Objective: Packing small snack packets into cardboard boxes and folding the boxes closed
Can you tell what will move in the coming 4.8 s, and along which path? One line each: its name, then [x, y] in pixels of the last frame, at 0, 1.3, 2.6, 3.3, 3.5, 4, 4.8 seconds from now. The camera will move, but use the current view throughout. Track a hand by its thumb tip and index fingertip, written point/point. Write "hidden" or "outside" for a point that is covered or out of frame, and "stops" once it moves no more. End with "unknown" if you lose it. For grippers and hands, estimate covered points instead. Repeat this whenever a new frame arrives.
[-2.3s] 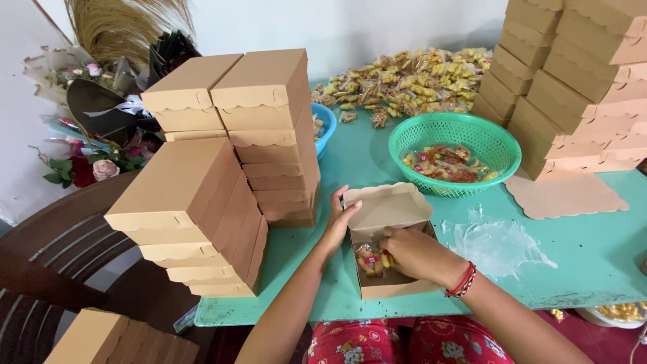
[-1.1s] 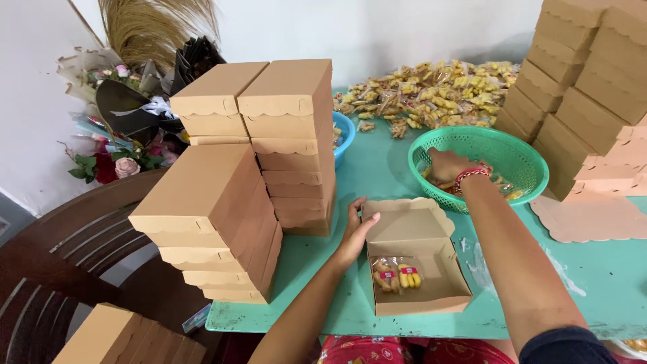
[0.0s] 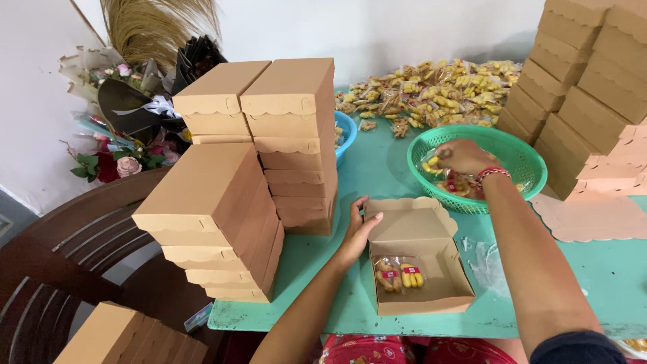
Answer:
yellow snack packet with red label: hidden [464, 171] [421, 228] [429, 272] [429, 272] [452, 163] hidden
right hand: [437, 167]/[435, 159] [475, 175]/[465, 153] [431, 211]/[422, 209] [437, 270]/[435, 264] [438, 280]/[432, 264] [467, 161]/[468, 165] [466, 170]/[468, 170]

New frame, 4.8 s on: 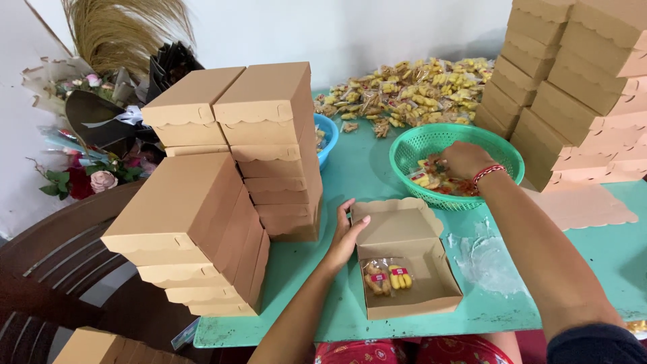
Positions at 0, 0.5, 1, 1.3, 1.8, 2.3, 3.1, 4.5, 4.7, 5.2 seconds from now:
brown cardboard box with scalloped lid: [402, 263] [405, 265] [405, 263] [405, 262] [405, 261] [404, 260] [401, 260] [404, 263] [404, 261] [393, 279]
clear packet of orange-red snacks: hidden hidden [447, 164] [454, 175] [444, 166] [416, 261] [419, 277] [425, 274] [431, 302] [431, 302]
left hand: [370, 219]/[355, 199] [372, 220]/[356, 200] [372, 219]/[355, 200] [372, 219]/[355, 200] [367, 218]/[355, 201] [369, 219]/[354, 200] [369, 219]/[354, 200] [363, 216]/[350, 199] [351, 212]/[345, 203] [340, 243]/[322, 221]
right hand: [448, 169]/[451, 168] [454, 172]/[457, 168] [457, 152]/[453, 146] [460, 162]/[450, 157] [451, 150]/[447, 154] [412, 242]/[399, 242] [430, 283]/[426, 272] [420, 285]/[412, 262] [454, 260]/[452, 238] [455, 295]/[445, 262]

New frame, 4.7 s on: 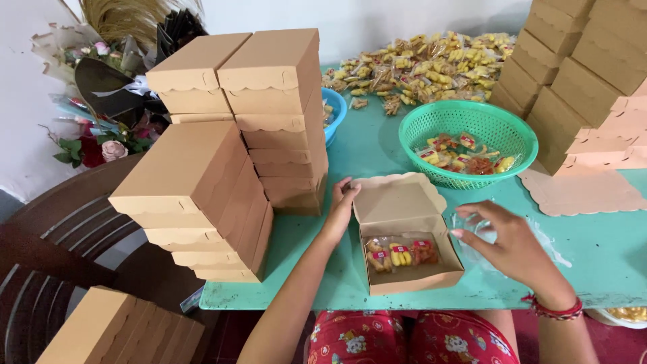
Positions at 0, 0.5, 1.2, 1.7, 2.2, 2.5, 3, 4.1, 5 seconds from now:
brown cardboard box with scalloped lid: [404, 238] [391, 252] [396, 272] [398, 277] [397, 276] [396, 276] [395, 276] [395, 278] [151, 156]
left hand: [354, 188]/[349, 179] [340, 217]/[324, 195] [342, 259]/[355, 240] [352, 304]/[371, 272] [372, 314]/[370, 270] [356, 299]/[368, 270] [357, 297]/[357, 260] [389, 328]/[347, 252] [161, 217]/outside
right hand: [453, 236]/[453, 215] [451, 271]/[444, 239] [454, 272]/[450, 239] [468, 282]/[445, 245] [450, 286]/[430, 259] [449, 286]/[429, 260] [448, 285]/[430, 260] [446, 267]/[434, 259] [447, 271]/[451, 247]

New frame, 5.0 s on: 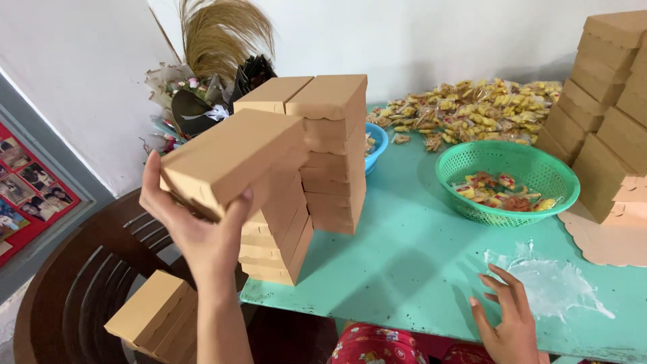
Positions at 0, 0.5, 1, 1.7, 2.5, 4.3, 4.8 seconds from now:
brown cardboard box with scalloped lid: [233, 160] [235, 149] [240, 152] [232, 144] stops
left hand: [240, 197]/[154, 156] [266, 169]/[175, 147] [276, 176]/[233, 144] [265, 165]/[234, 142] [407, 261]/[407, 243] [431, 255]/[432, 235] [431, 256]/[431, 236]
right hand: [474, 299]/[480, 276] [471, 300]/[475, 279] [469, 299]/[474, 278] [467, 301]/[469, 281] [462, 304]/[467, 285] unknown

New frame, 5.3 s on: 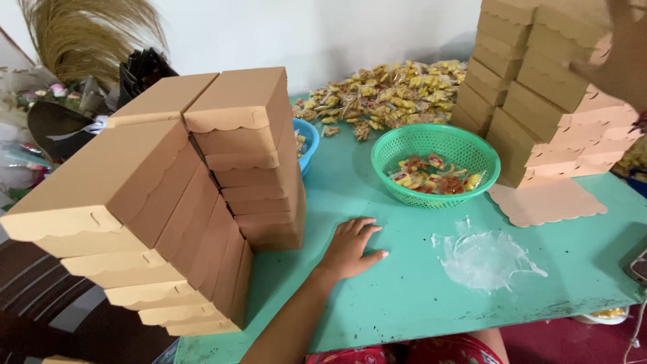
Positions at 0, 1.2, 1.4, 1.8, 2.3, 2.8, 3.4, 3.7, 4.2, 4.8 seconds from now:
brown cardboard box with scalloped lid: [586, 20] [423, 109] [384, 196] [382, 231] [381, 230] [388, 237] [394, 239] [398, 241] [400, 249] [381, 255]
left hand: [385, 253]/[380, 229] [361, 232]/[354, 198] [301, 209]/[330, 184] [335, 217]/[341, 199] [364, 261]/[339, 204] [366, 264]/[337, 206] [367, 279]/[346, 207] [365, 274]/[350, 207] [358, 251]/[361, 222] [325, 229]/[329, 244]
right hand: [566, 61]/outside [443, 154]/[462, 104] [407, 239]/[408, 199] [405, 260]/[404, 230] [404, 259]/[404, 229] [409, 257]/[408, 225] [420, 250]/[433, 211] [425, 241]/[453, 234] [428, 242]/[437, 235] [424, 249]/[432, 234]

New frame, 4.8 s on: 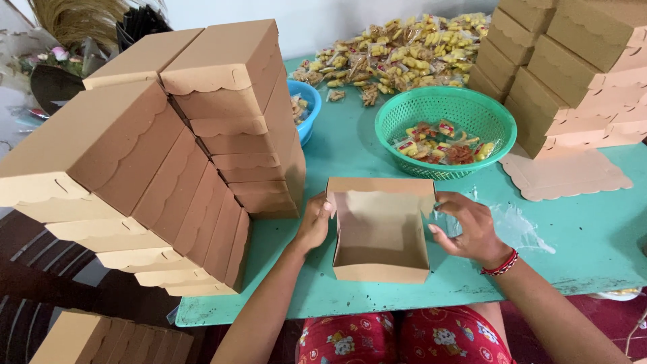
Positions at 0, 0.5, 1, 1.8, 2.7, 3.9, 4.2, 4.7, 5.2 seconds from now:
brown cardboard box with scalloped lid: [381, 229] [382, 231] [383, 234] [386, 251] [389, 230] [385, 236] [384, 234] [383, 234] [389, 234]
left hand: [325, 200]/[329, 216] [324, 195]/[322, 218] [329, 191]/[320, 166] [337, 196]/[353, 193] [344, 239]/[316, 192] [363, 297]/[347, 226] [361, 296]/[347, 226] [364, 296]/[343, 223] [340, 185]/[311, 185]
right hand: [428, 223]/[437, 209] [429, 213]/[428, 191] [426, 212]/[413, 193] [419, 213]/[413, 206] [441, 196]/[440, 191] [358, 254]/[335, 250] [355, 257]/[337, 256] [358, 251]/[340, 252] [412, 141]/[418, 131]

